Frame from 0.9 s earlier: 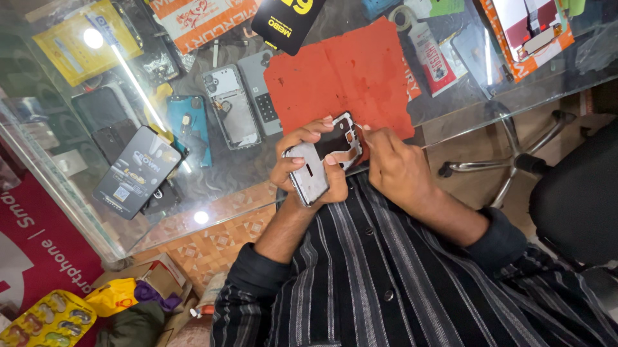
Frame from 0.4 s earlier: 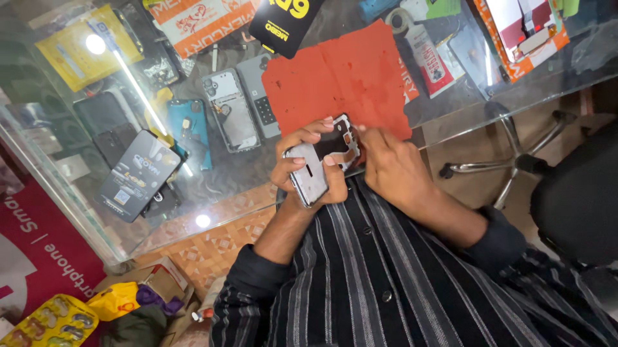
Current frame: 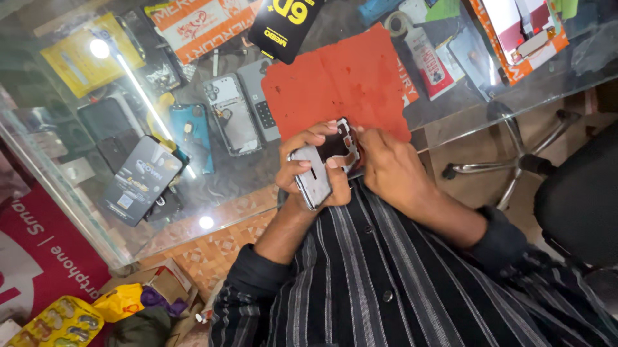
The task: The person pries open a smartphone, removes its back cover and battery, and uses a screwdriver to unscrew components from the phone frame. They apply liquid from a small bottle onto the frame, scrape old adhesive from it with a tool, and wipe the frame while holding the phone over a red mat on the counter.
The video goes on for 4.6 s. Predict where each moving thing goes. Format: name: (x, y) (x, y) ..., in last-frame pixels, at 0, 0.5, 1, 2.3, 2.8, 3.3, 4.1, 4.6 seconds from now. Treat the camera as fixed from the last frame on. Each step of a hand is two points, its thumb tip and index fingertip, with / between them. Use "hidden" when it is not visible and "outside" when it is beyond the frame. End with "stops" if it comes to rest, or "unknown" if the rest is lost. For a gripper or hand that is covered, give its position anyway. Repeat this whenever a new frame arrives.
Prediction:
opened smartphone frame: (324, 163) (300, 120) (301, 108) (323, 152) (293, 115) (295, 111) (303, 107) (301, 105)
thin metal scraping tool: (354, 128) (349, 117) (357, 124) (358, 126) (349, 119) (341, 115) (380, 78) (406, 53)
left hand: (332, 154)/(305, 162) (299, 113)/(263, 74) (295, 101)/(273, 47) (326, 149)/(297, 135) (286, 110)/(259, 63) (285, 102)/(264, 54) (292, 98)/(268, 48) (294, 96)/(272, 43)
right hand: (370, 146)/(362, 131) (362, 133)/(359, 126) (374, 137)/(372, 133) (370, 140)/(371, 136) (370, 139)/(360, 127) (365, 138)/(353, 120) (307, 74)/(297, 63) (412, 74)/(410, 57)

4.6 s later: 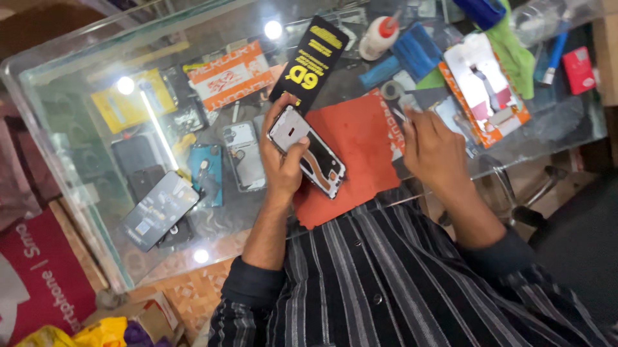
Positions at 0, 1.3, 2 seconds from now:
opened smartphone frame: (307, 151) (308, 159) (322, 152)
blue-handled small brush: (555, 58) (555, 58) outside
left hand: (301, 143)/(286, 99) (300, 141)/(294, 112) (316, 133)/(306, 107)
right hand: (405, 131)/(403, 117) (554, 25)/(574, 3) (600, 65)/(613, 43)

